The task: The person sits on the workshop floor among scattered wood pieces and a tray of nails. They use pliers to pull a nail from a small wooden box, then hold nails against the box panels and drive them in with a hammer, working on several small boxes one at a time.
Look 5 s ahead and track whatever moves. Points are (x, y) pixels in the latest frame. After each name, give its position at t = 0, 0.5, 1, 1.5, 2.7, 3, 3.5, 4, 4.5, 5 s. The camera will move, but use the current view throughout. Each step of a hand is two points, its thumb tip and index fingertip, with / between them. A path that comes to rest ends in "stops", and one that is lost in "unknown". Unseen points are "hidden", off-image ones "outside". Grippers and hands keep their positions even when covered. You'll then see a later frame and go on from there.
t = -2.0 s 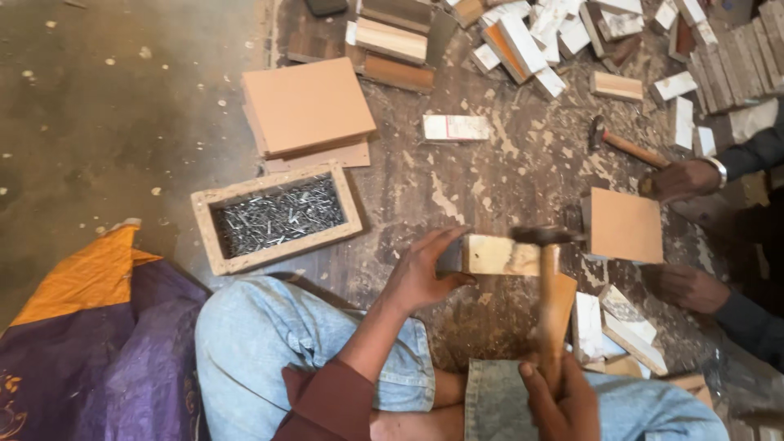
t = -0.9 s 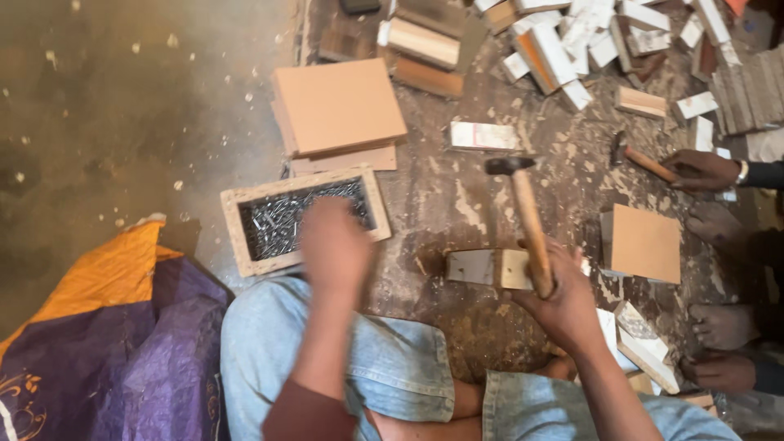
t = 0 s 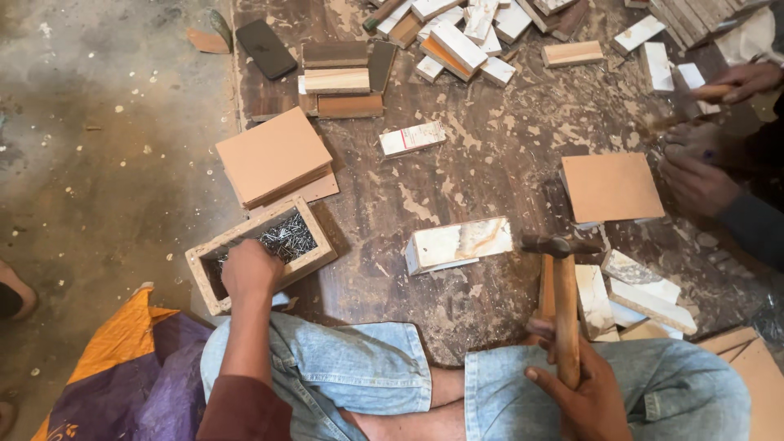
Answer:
wooden-handled hammer: (565, 304) (546, 307) (539, 308) (531, 313) (473, 301) (476, 299) (507, 316) (496, 310) (548, 305) (492, 304)
left hand: (272, 258)/(265, 256) (259, 249)/(250, 251) (309, 242)/(311, 231) (418, 259)/(420, 249) (427, 264)/(416, 225) (424, 266)/(414, 227) (432, 278)/(419, 226) stops
right hand: (529, 374)/(540, 331) (516, 377)/(524, 335) (516, 376)/(521, 342) (517, 376)/(521, 355) (500, 374)/(504, 322) (497, 368)/(501, 316) (527, 385)/(531, 336) (526, 390)/(531, 337) (527, 377)/(533, 325) (521, 374)/(526, 327)

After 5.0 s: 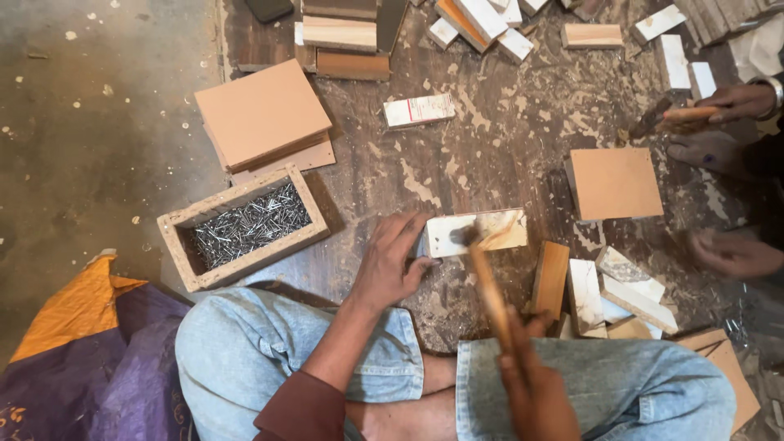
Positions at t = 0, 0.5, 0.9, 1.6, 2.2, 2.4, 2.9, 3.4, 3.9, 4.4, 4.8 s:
wooden-handled hammer: (490, 294) (542, 260) (551, 250) (526, 252) (521, 253) (521, 252) (514, 254) (517, 254) (474, 246) (455, 259) (478, 250)
small wooden box with white marbled sides: (475, 233) (474, 228) (391, 178) (396, 183) stops
few small metal nails: hidden hidden hidden hidden hidden hidden hidden (387, 206) (420, 219) (418, 219) hidden
left hand: (433, 259)/(425, 213) (426, 257)/(419, 206) (406, 219)/(416, 192) (247, 226)/(240, 224) (244, 218)/(238, 220) (248, 225)/(244, 219) (297, 211)/(290, 207) (391, 209)/(395, 198) (426, 216)/(428, 206) (425, 220)/(425, 194) (413, 229)/(411, 205)
right hand: (514, 366)/(523, 320) (542, 332)/(547, 301) (550, 305)/(555, 273) (527, 307)/(531, 275) (521, 304)/(531, 275) (521, 305)/(530, 277) (514, 311)/(523, 278) (513, 315)/(522, 280) (478, 303)/(475, 282) (465, 309)/(469, 302) (473, 309)/(468, 308)

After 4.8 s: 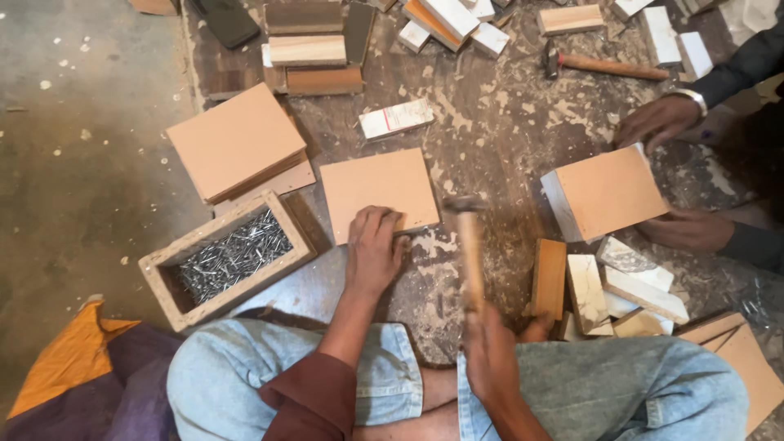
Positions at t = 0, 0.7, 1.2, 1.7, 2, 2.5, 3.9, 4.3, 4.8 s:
wooden-handled hammer: (470, 255) (462, 251) (450, 251) (441, 256) (434, 259) (405, 262) (464, 206) (446, 207) (446, 207)
small wooden box with white marbled sides: (380, 195) (378, 194) (377, 197) (377, 197) (377, 197) (377, 197) (377, 197) (393, 189) outside
left hand: (401, 240)/(396, 216) (392, 228)/(386, 214) (354, 237)/(355, 227) (354, 242)/(359, 229) (360, 234)/(360, 225) (363, 237)/(352, 213) (362, 239)/(328, 215) (365, 229)/(350, 211) unknown
right hand: (470, 317)/(466, 315) (463, 302)/(461, 301) (453, 302)/(453, 309) (444, 305)/(443, 312) (439, 308)/(439, 314) (422, 315)/(426, 311) (459, 255)/(477, 231) (439, 219)/(458, 205) outside

